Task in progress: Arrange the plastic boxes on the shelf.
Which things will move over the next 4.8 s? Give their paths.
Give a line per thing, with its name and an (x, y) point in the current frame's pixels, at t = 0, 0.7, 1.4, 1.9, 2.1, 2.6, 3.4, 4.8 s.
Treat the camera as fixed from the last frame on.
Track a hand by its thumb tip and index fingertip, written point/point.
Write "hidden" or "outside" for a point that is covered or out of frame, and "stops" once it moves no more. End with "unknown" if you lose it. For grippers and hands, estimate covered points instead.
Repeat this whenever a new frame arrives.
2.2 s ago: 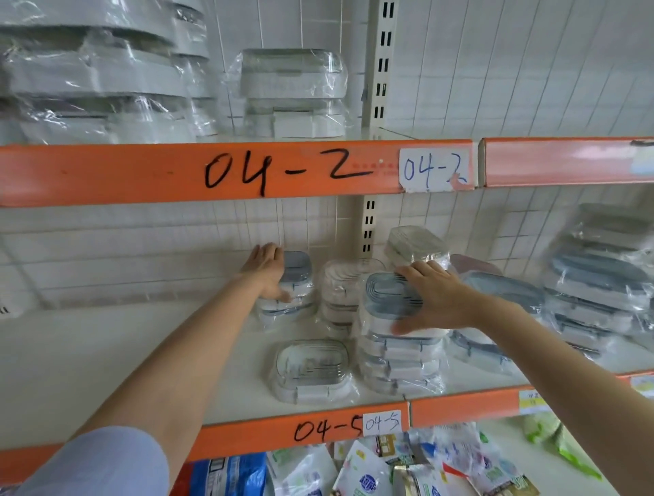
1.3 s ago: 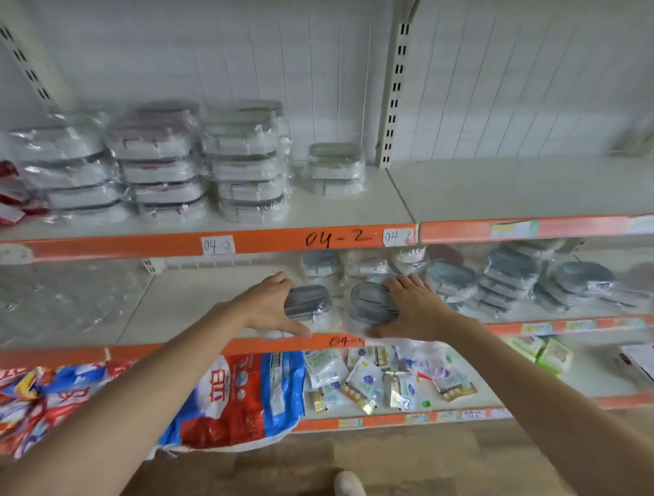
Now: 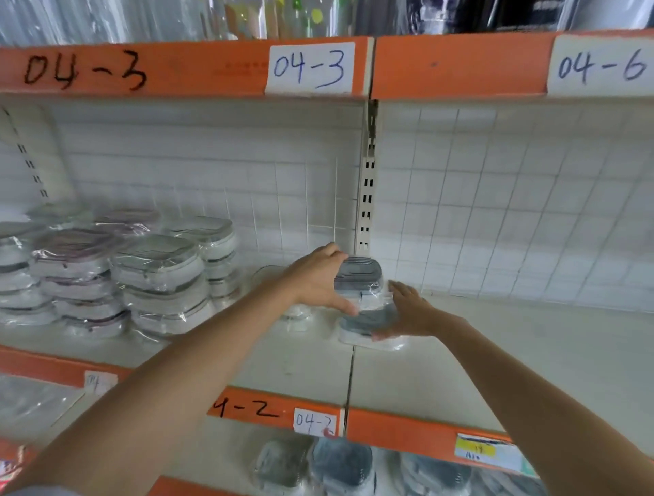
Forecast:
blue-lidded plastic box: (355, 280) (378, 299) (371, 306) stops
blue-lidded plastic box: (280, 394) (280, 394) (280, 394) (280, 394) (280, 394) (288, 387) outside (369, 249)
blue-lidded plastic box: (342, 463) (342, 463) (342, 463) (342, 463) (342, 463) (338, 455) outside (372, 285)
left hand: (362, 313)/(350, 249) (377, 337)/(377, 292) outside/(251, 493) (277, 433)/(270, 410) (295, 406)/(283, 375) (294, 406)/(283, 365) outside/(235, 483) (381, 274)/(366, 220)
right hand: (368, 339)/(384, 283) (421, 359)/(426, 314) outside/(335, 475) (320, 495)/(342, 429) (319, 488)/(340, 426) (321, 483)/(340, 424) outside (400, 299)/(410, 243)

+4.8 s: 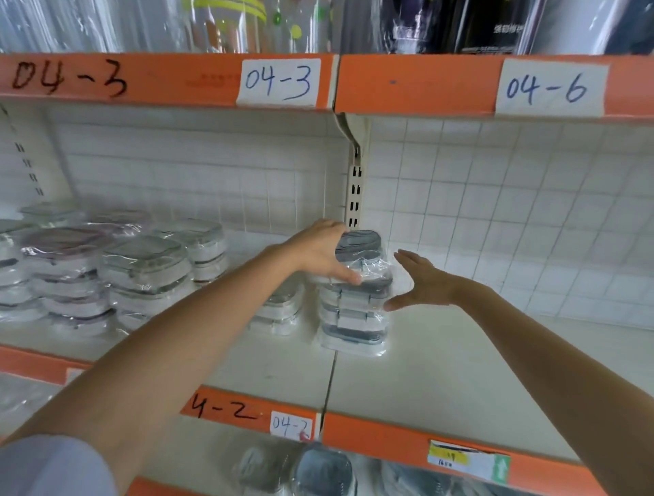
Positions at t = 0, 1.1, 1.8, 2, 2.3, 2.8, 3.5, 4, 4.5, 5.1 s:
blue-lidded plastic box: (273, 401) (273, 401) (273, 401) (273, 401) (273, 401) (270, 404) outside outside (255, 381) (347, 341)
blue-lidded plastic box: (324, 472) (324, 472) (324, 472) (324, 472) (324, 472) (323, 472) outside outside (349, 374) (340, 382)
left hand: (362, 280)/(351, 227) (340, 307)/(343, 261) outside (245, 484)/(243, 462) (272, 424)/(265, 397) (278, 417)/(263, 386) outside/(224, 465) outside/(223, 453) (255, 421)/(258, 332) (349, 372)/(349, 298)
right hand: (381, 306)/(395, 250) (398, 335)/(406, 303) outside/(311, 492) outside/(314, 475) outside/(324, 441) outside/(324, 439) outside/(310, 489) outside (331, 415)/(358, 342) (387, 402)/(394, 333)

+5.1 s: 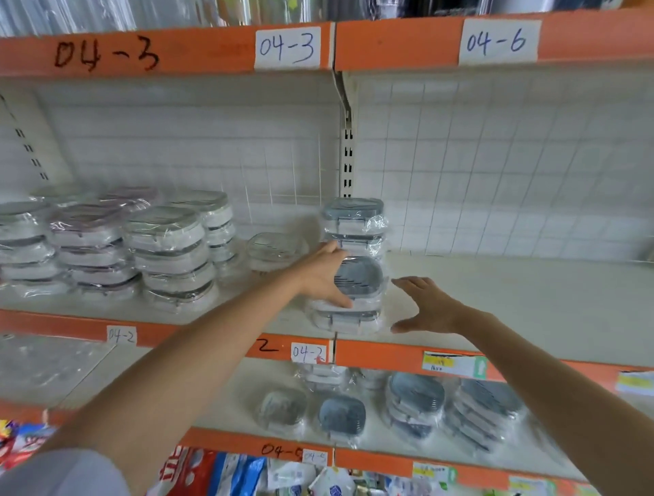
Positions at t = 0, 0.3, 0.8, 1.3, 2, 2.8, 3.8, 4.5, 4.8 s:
blue-lidded plastic box: (352, 281) (356, 286) (347, 296) stops
blue-lidded plastic box: (342, 420) (342, 420) (342, 420) (342, 420) (349, 417) (322, 456) (290, 262) (353, 238) (362, 245)
blue-lidded plastic box: (415, 395) (415, 395) (415, 395) (415, 395) (414, 391) (394, 469) (351, 262) (351, 276) (346, 275)
left hand: (355, 304)/(350, 247) (361, 308)/(358, 254) (371, 351)/(371, 335) (337, 458)/(341, 417) (344, 443)/(346, 389) outside/(319, 414) (284, 288)/(280, 224) (353, 254)/(351, 204) (362, 265)/(369, 215)
right hand: (388, 328)/(391, 275) (409, 330)/(413, 284) (398, 346)/(401, 319) (397, 463)/(404, 420) (400, 410)/(419, 371) outside/(407, 436) (341, 294)/(348, 237) (374, 293)/(386, 245) (376, 292)/(385, 269)

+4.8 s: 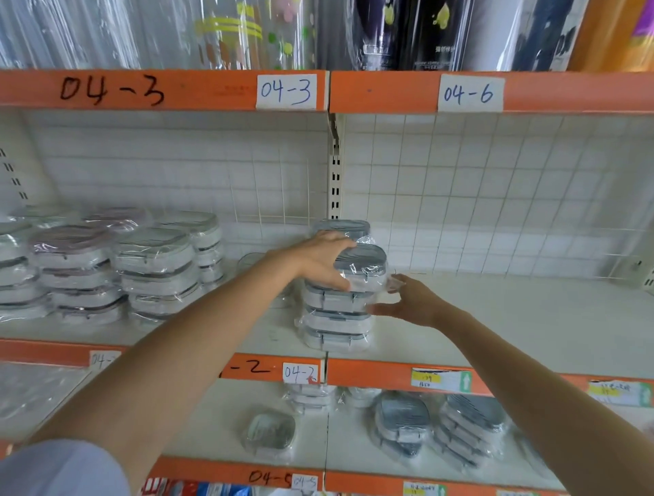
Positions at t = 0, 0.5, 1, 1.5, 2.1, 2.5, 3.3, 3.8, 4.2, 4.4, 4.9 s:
blue-lidded plastic box: (349, 266) (339, 263) (336, 269) stops
blue-lidded plastic box: (403, 416) (403, 416) (403, 416) (403, 416) (402, 416) (385, 437) (338, 376) (336, 237) (333, 238) (331, 239) (326, 238)
green-lidded plastic box: (271, 434) (271, 434) (271, 434) (271, 434) (281, 434) (281, 455) (222, 367) (234, 268) (247, 252) (257, 250) (266, 256)
left hand: (350, 285)/(356, 237) (340, 285)/(337, 236) (332, 386)/(335, 386) (271, 484)/(278, 435) (281, 455)/(288, 402) (284, 480)/(292, 417) (236, 395)/(224, 338) (245, 276)/(238, 242) (257, 259)/(255, 225) (266, 257)/(269, 226) (272, 264)/(281, 239)
right hand: (364, 312)/(372, 288) (366, 310)/(383, 276) (398, 391)/(398, 368) (387, 480)/(395, 434) (393, 436)/(395, 395) (366, 466)/(383, 417) (316, 424)/(345, 336) (321, 258)/(329, 210) (323, 253)/(328, 213) (325, 254)/(327, 212) (322, 255)/(335, 213)

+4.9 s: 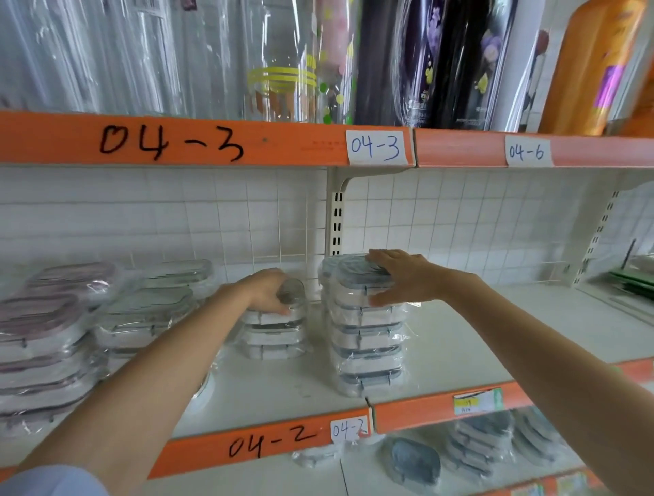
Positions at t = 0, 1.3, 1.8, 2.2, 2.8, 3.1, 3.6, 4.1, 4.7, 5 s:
blue-lidded plastic box: (365, 279) (410, 293) (376, 280) (372, 280) stops
blue-lidded plastic box: (414, 462) (414, 462) (414, 462) (414, 462) (414, 462) (414, 462) (414, 462) (407, 461) outside outside
pink-lidded plastic box: (328, 433) (328, 433) (328, 433) (328, 433) (328, 433) (328, 433) (328, 433) (324, 419) (361, 482) outside
left hand: (290, 310)/(290, 281) (377, 395)/(360, 398) (369, 314)/(349, 314) (372, 316)/(350, 313) (402, 396)/(387, 387) outside/(417, 482) (355, 465)/(340, 436) (328, 447)/(318, 398) outside/(359, 464) outside/(432, 492)
right hand: (366, 298)/(364, 253) (448, 342)/(434, 287) (393, 283)/(382, 258) (391, 283)/(385, 263) (468, 379)/(448, 343) (499, 495)/(477, 454) (423, 489)/(419, 452) (411, 488)/(413, 441) outside/(437, 471) outside/(520, 495)

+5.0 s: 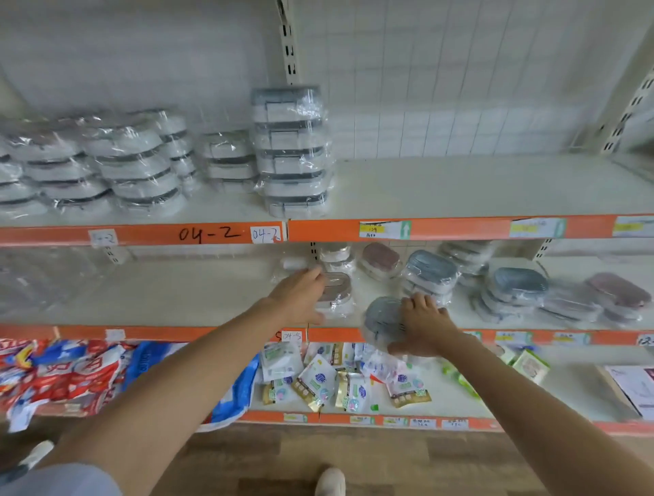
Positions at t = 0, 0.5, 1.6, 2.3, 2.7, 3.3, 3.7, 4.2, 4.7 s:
blue-lidded plastic box: (389, 322) (458, 203) (356, 83) (301, 87) (303, 86) (298, 80) (298, 80) hidden hidden
pink-lidded plastic box: (329, 292) (390, 187) (387, 171) (380, 172) stops
left hand: (327, 317)/(323, 283) (391, 207)/(379, 180) (382, 153)/(377, 139) (365, 148)/(362, 132) (374, 146)/(370, 129) (371, 163)/(369, 146) (329, 241)/(328, 238) (294, 305)/(292, 290) (307, 284)/(293, 258)
right hand: (383, 345)/(402, 300) (448, 228)/(471, 180) (350, 90)/(356, 67) (295, 72)/(294, 77) (303, 75)/(300, 70) (348, 103)/(349, 86) (357, 209)/(358, 190) (328, 301)/(334, 277) (322, 258)/(349, 241)

